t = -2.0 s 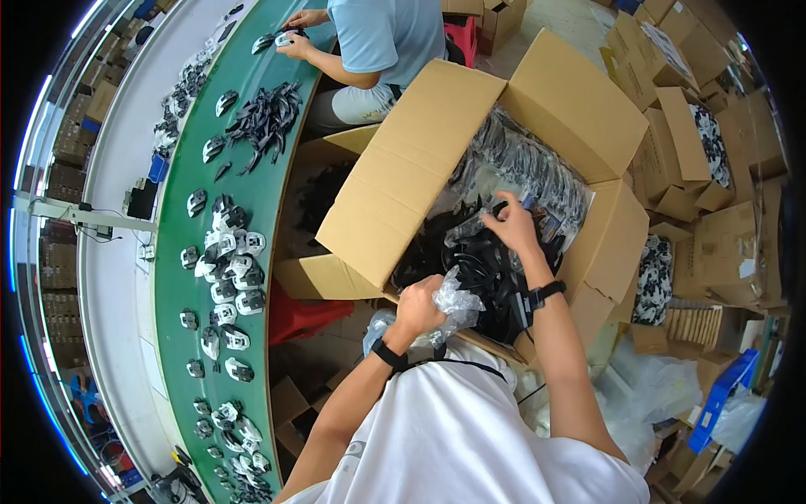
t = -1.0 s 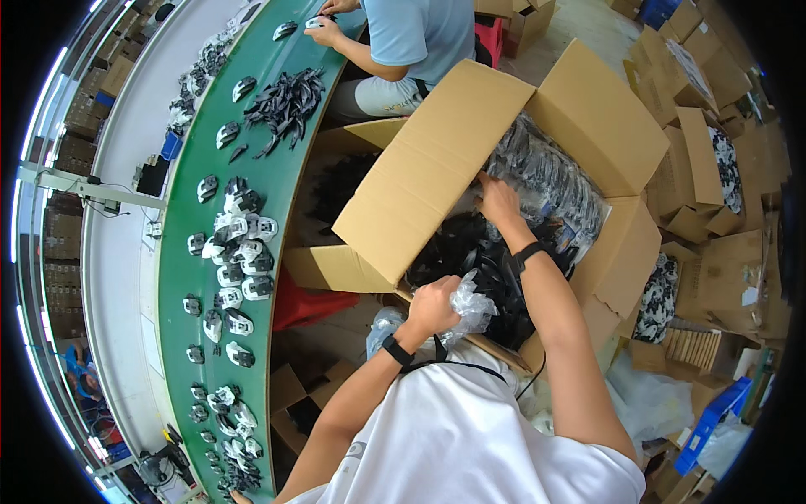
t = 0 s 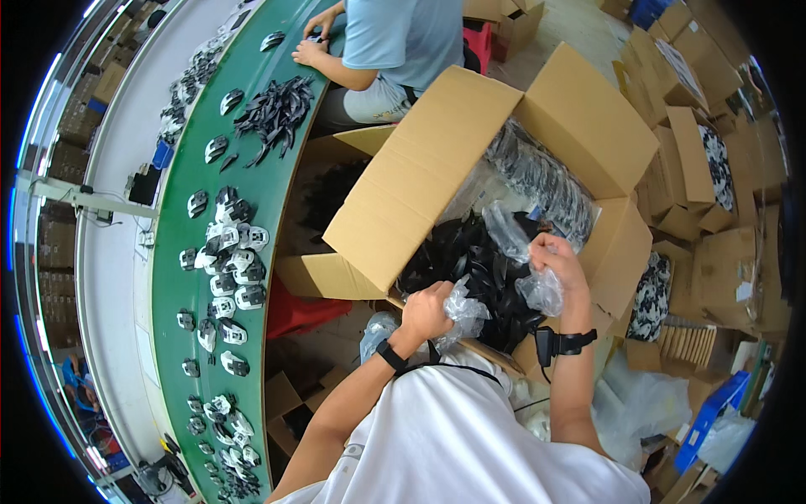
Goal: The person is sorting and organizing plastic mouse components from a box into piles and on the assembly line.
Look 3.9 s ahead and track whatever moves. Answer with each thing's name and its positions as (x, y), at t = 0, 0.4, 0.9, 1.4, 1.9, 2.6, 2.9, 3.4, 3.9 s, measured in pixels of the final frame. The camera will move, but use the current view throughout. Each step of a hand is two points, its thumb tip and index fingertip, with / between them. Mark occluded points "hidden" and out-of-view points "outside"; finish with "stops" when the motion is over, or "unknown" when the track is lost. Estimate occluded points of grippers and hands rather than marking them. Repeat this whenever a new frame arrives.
crumpled wad of clear plastic wrap: (463, 311) (451, 311) (477, 305) (481, 300) (462, 285) (458, 273) (444, 276) (434, 295) (442, 301)
clear plastic film strip: (526, 261) (551, 303) hidden hidden hidden hidden hidden hidden hidden
left hand: (447, 313)/(449, 293) (449, 308)/(457, 281) (498, 305)/(501, 284) (490, 302)/(498, 283) (482, 289)/(487, 279) (489, 274)/(474, 242) (467, 261)/(471, 261) (445, 288)/(432, 288) (453, 298)/(438, 293)
right hand: (531, 248)/(535, 254) (541, 293)/(544, 293) (488, 254)/(491, 259) (514, 276)/(519, 247) (468, 295)/(462, 260) (447, 275)/(461, 257) (449, 287)/(455, 258) (489, 186)/(496, 154) (484, 160)/(488, 148)

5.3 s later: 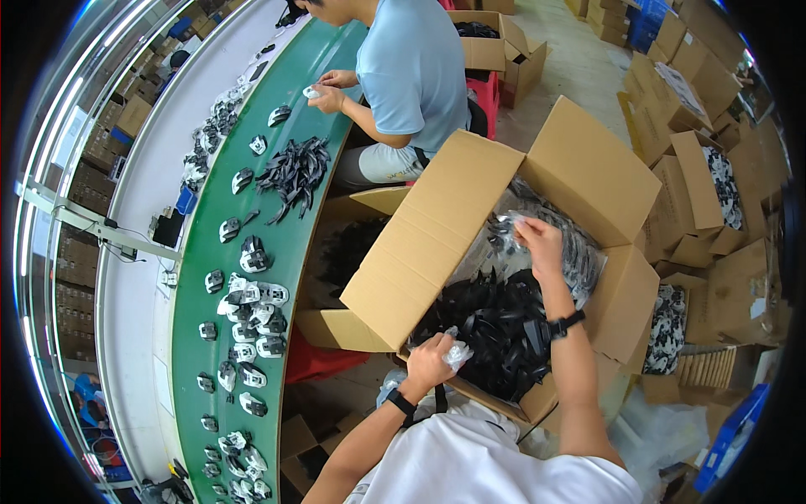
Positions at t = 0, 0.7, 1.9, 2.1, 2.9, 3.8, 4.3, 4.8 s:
crumpled wad of clear plastic wrap: (457, 353) (458, 356) (441, 331) (447, 336) (461, 362) (476, 378) (478, 369) (478, 367)
clear plastic film strip: (506, 236) (537, 339) (474, 358) (456, 375) hidden hidden hidden hidden
clear plastic film strip: hidden hidden hidden hidden hidden hidden (519, 227) (511, 249)
left hand: (463, 357)/(451, 345) (464, 356)/(455, 342) (454, 338)/(456, 325) (467, 344)/(466, 318) (452, 366)/(457, 351) (460, 380)/(471, 367) (464, 374)/(471, 359) (461, 374)/(470, 356)
right hand: (519, 222)/(517, 224) (542, 326)/(539, 322) (523, 368)/(532, 357) (520, 356)/(521, 354) (527, 261)/(537, 234) (516, 244)/(515, 226) (519, 243)/(520, 237) (531, 239)/(532, 240)

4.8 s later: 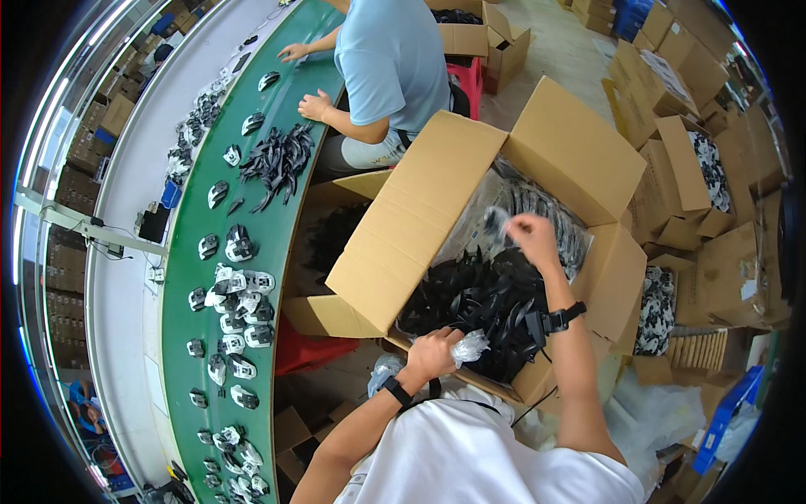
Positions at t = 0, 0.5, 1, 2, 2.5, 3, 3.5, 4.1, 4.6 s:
crumpled wad of clear plastic wrap: (469, 348) (468, 347) (468, 346) (469, 346) (470, 344) (469, 342) (470, 343) (435, 323) (436, 323)
clear plastic film strip: (496, 227) (532, 253) (493, 234) hidden hidden hidden hidden hidden hidden
long clear plastic film sheet: hidden hidden hidden hidden (524, 205) (516, 273) (535, 288) (494, 288) (510, 310)
right hand: (516, 217)/(517, 218) (555, 243)/(559, 250) (515, 202)/(505, 203) (522, 221)/(540, 214) (510, 221)/(532, 209) (523, 244)/(521, 257) (552, 290)/(555, 291) (475, 316)/(485, 299) (532, 289)/(531, 292)

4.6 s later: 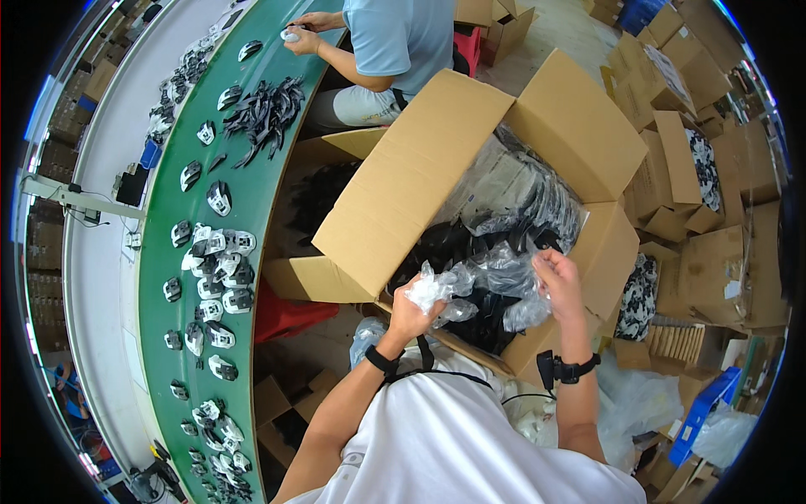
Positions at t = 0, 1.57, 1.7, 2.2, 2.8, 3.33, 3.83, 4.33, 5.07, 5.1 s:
crumpled wad of clear plastic wrap: (431, 290) (437, 295) (439, 297) (424, 283) (474, 288) (473, 314) (445, 307) (474, 280) (444, 289) (446, 288)
long clear plastic film sheet: (510, 280) (490, 248) (495, 245) (509, 289) (494, 324) hidden hidden hidden hidden hidden
left hand: (444, 301)/(443, 284) (444, 307)/(441, 292) (446, 308)/(442, 292) (436, 295)/(437, 284) (486, 309)/(485, 260) (474, 331)/(485, 290) (441, 308)/(468, 283) (462, 301)/(469, 283) (461, 307)/(465, 291) (462, 307)/(465, 290)
right hand: (534, 259)/(533, 262) (483, 233)/(492, 226) (473, 236)/(481, 223) (523, 253)/(525, 261) (475, 248)/(475, 258) (489, 249)/(485, 268) (480, 311)/(482, 321) (432, 348)/(443, 293) (438, 311)/(448, 278) (438, 309)/(449, 277)

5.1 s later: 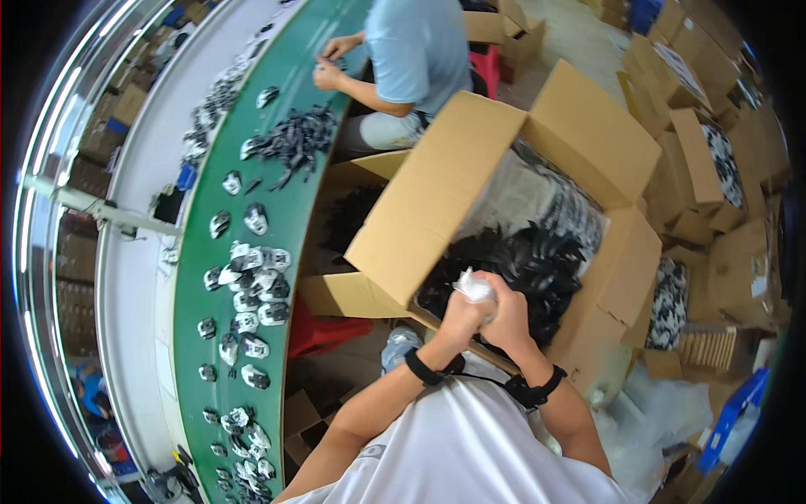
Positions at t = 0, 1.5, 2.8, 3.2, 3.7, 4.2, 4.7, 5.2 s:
crumpled wad of clear plastic wrap: (475, 290) (453, 307) (449, 321) (445, 322) (440, 322) (449, 338) (441, 320) (437, 327)
clear plastic film strip: hidden hidden (559, 207) (524, 247) (507, 272) (480, 335) hidden hidden
left hand: (491, 308)/(493, 292) (456, 310)/(461, 300) (448, 323)/(452, 307) (443, 324)/(448, 307) (437, 326)/(443, 309) (453, 354)/(466, 345) (438, 341)/(451, 331) (443, 344)/(451, 330)
right hand: (468, 310)/(477, 279) (570, 241)/(586, 230) (558, 225)/(565, 223) (537, 258)/(532, 267) (535, 273)/(528, 282) (484, 317)/(481, 318) (512, 263)/(512, 259) (524, 264)/(525, 260)

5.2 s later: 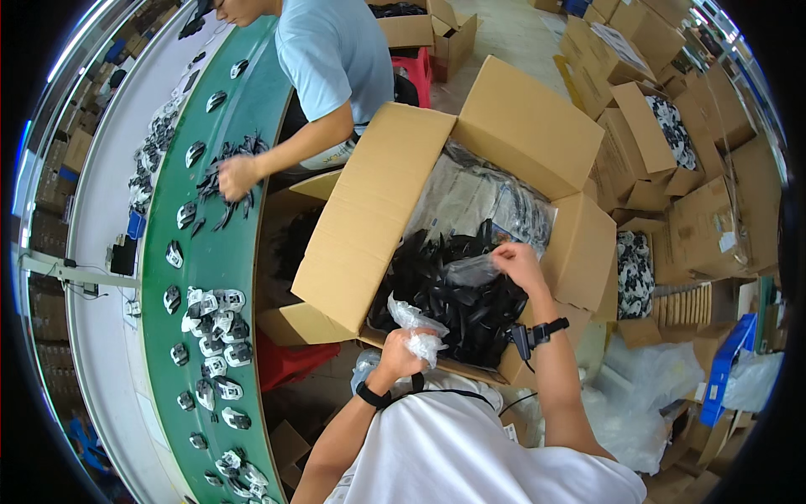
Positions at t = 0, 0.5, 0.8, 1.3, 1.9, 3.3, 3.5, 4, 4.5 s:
crumpled wad of clear plastic wrap: (422, 336) (414, 338) (414, 335) (413, 338) (413, 335) (404, 348) (403, 325) (420, 316) (402, 311)
clear plastic film strip: (472, 270) (502, 224) (515, 209) (511, 270) (496, 269) hidden hidden hidden hidden
left hand: (431, 352)/(436, 337) (422, 353)/(427, 335) (421, 354)/(427, 336) (421, 353)/(426, 337) (422, 352)/(426, 336) (404, 356)/(415, 342) (411, 325)/(414, 304) (431, 328)/(426, 297) (417, 327)/(430, 301)
right hand: (493, 257)/(494, 253) (504, 223)/(518, 211) (507, 218)/(517, 212) (508, 269)/(506, 264) (496, 278)/(495, 263) (431, 315)/(424, 283) (420, 310)/(409, 300) (427, 304)/(416, 297) (421, 302)/(417, 301)

